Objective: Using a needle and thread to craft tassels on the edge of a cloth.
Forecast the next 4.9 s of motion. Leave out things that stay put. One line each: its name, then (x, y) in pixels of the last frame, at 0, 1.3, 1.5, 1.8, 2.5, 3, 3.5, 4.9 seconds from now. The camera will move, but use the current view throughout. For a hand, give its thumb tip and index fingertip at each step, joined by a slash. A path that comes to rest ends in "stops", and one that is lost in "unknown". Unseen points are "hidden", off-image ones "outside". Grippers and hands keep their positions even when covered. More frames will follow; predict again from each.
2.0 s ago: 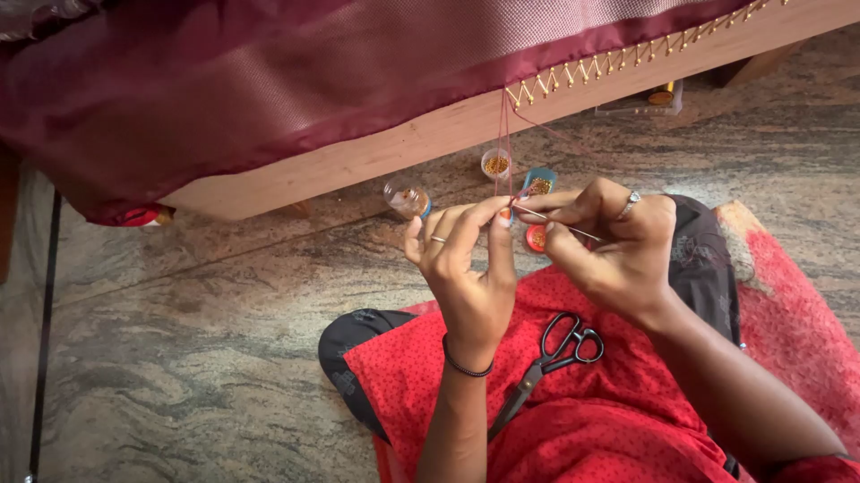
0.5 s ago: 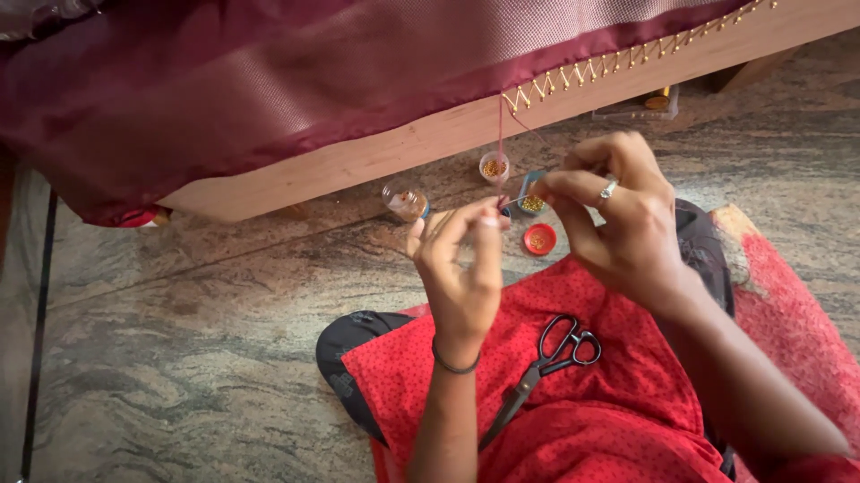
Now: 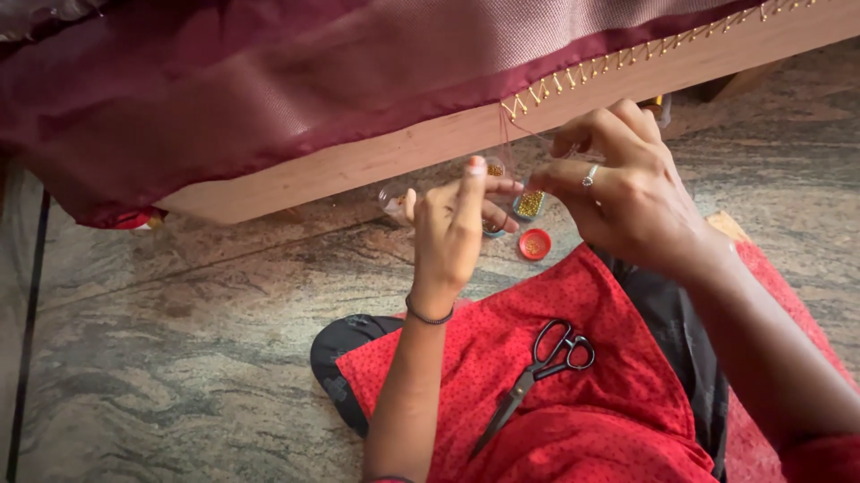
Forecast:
left hand: (475, 160)/(519, 185) (478, 166)/(524, 182) (479, 168)/(521, 183) (483, 169)/(520, 183) (483, 172)/(521, 183) (482, 173)/(520, 183) (484, 174)/(523, 182) (506, 183)/(523, 186)

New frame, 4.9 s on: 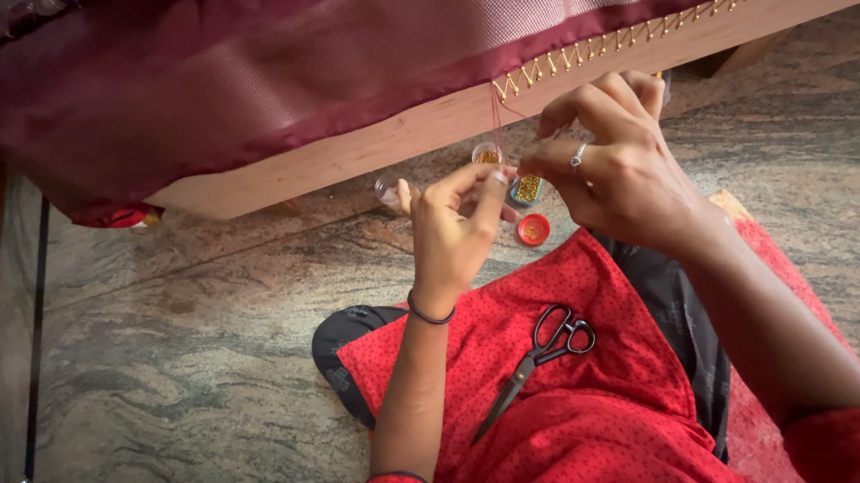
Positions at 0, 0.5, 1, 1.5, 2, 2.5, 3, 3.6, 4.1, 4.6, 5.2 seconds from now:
thin metal needle: (516, 176) (522, 176) (544, 185) (532, 184) (525, 186) (525, 188) (523, 188) (533, 182) (532, 193) (525, 177) (526, 171)
left hand: (500, 171)/(518, 173) (498, 176)/(516, 177) (507, 211)/(505, 200) (501, 213)/(505, 199) (500, 213)/(507, 201) (500, 213)/(507, 201) (501, 210)/(507, 198) (499, 175)/(513, 179) (510, 215)/(508, 200) (505, 212)/(511, 203) (509, 205)/(514, 198)
right hand: (551, 171)/(528, 171) (544, 178)/(537, 167) (555, 185)/(558, 175) (558, 180)/(549, 170) (553, 183)/(543, 173) (549, 186)/(540, 176) (545, 188)/(534, 177) (548, 187)/(542, 173) (551, 204)/(544, 194) (543, 201)/(526, 185) (526, 198)/(533, 189)

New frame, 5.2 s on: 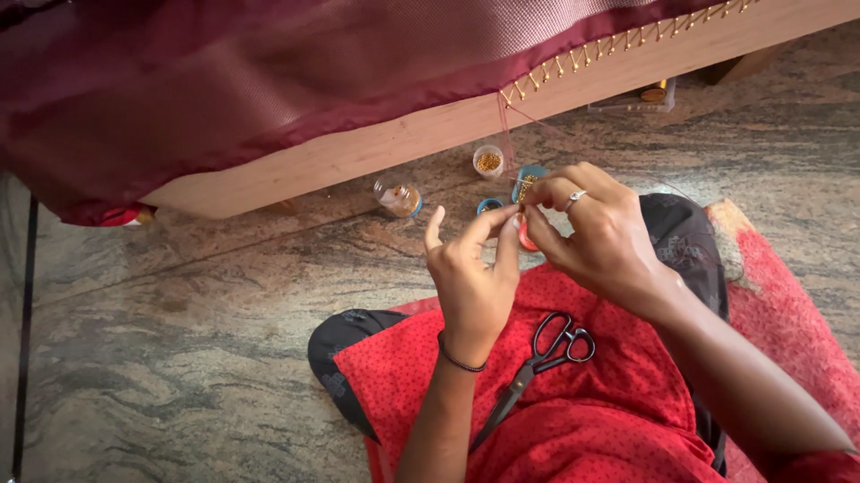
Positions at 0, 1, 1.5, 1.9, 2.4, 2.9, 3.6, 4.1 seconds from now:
thin metal needle: (532, 184) (539, 177) (536, 180) (545, 177) (537, 173) (535, 180) (563, 176) (541, 179)
left hand: (514, 219)/(519, 212) (527, 208)/(517, 202) (526, 214)/(518, 200) (523, 214)/(515, 200) (530, 213)/(524, 201) (533, 214)/(527, 203) (516, 210)/(510, 202) (531, 217)/(523, 204)
right hand: (531, 212)/(538, 203) (551, 202)/(553, 197) (545, 206)/(549, 195) (555, 203)/(560, 196) (550, 197)/(556, 190) (550, 207)/(551, 194) (576, 205)/(580, 201) (553, 209)/(547, 198)

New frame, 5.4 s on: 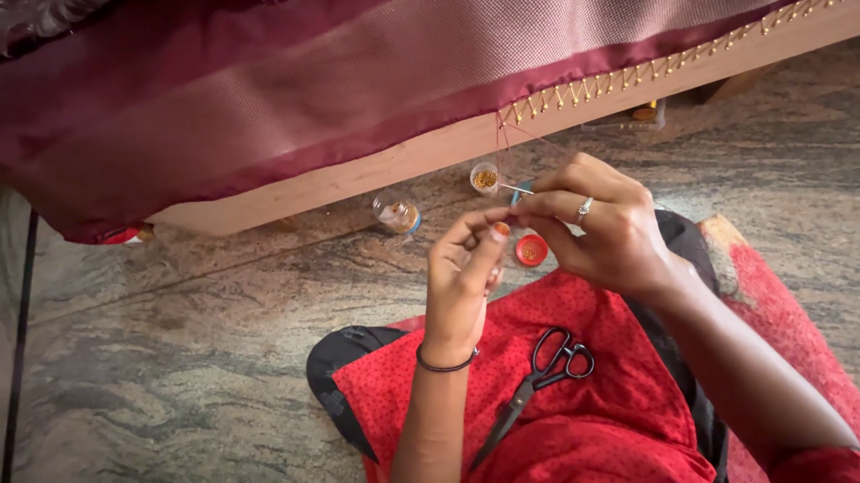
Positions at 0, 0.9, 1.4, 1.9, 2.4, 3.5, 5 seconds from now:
thin metal needle: (519, 189) (532, 198) (552, 197) (607, 185) (584, 246) (587, 243) (579, 246)
left hand: (499, 230)/(509, 217) (534, 246)/(528, 249) (519, 238)/(522, 234) (519, 240)/(525, 229) (532, 237)/(536, 225) (534, 238)/(539, 220) (523, 235)/(531, 225)
right hand: (528, 219)/(520, 204) (537, 234)/(529, 226) (557, 230)/(554, 224) (612, 202)/(612, 163) (570, 245)/(573, 251) (571, 235)/(577, 247) (576, 244)/(569, 235)

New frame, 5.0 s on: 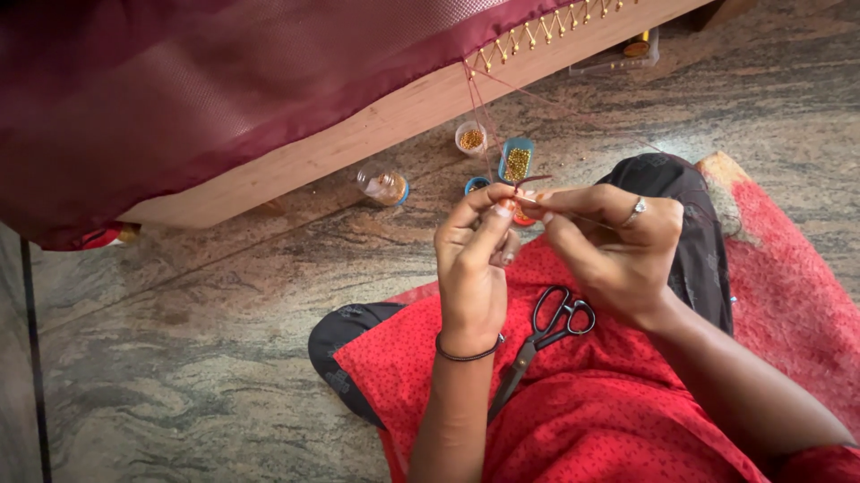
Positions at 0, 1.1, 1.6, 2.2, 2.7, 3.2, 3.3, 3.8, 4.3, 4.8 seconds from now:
thin metal needle: (562, 212) (563, 208) (564, 206) (557, 204) (543, 196) (501, 193) stops
maroon thread: (481, 140) (475, 142) (472, 143) (466, 144) stops
left hand: (501, 206)/(510, 194) (501, 207)/(507, 190) (498, 205)/(504, 190) (490, 205)/(497, 189) (474, 212)/(477, 195) stops
right hand: (559, 210)/(550, 201) (556, 203)/(556, 212) (555, 202)/(553, 208) (547, 199)/(544, 204) (527, 199)/(520, 198) (512, 203)/(509, 187) (514, 194)/(509, 183) (518, 188)/(514, 178) stops

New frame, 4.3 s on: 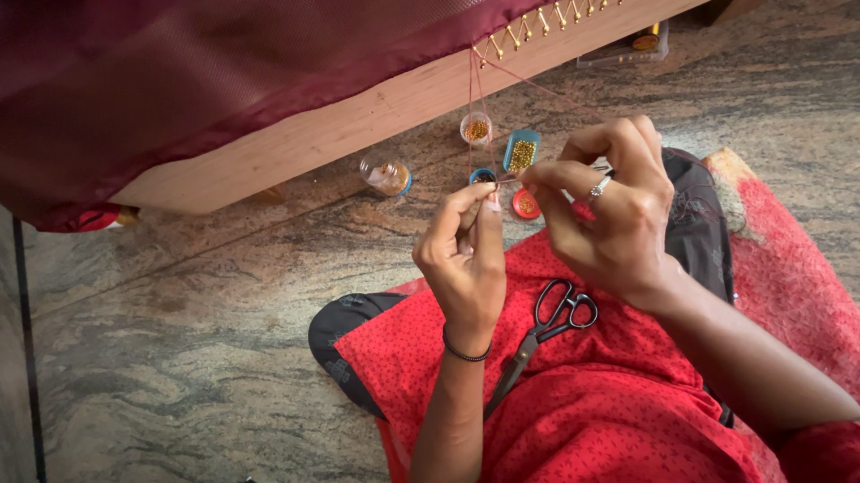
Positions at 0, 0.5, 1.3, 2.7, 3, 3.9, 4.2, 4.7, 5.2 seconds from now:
right hand: (533, 181)/(533, 170) (539, 185)/(533, 173) (537, 187)/(533, 178) (537, 197)/(541, 194) (534, 205)/(538, 201) (535, 206)/(533, 205) (535, 207)/(530, 204) (537, 193)/(540, 180) (537, 191)/(536, 183)

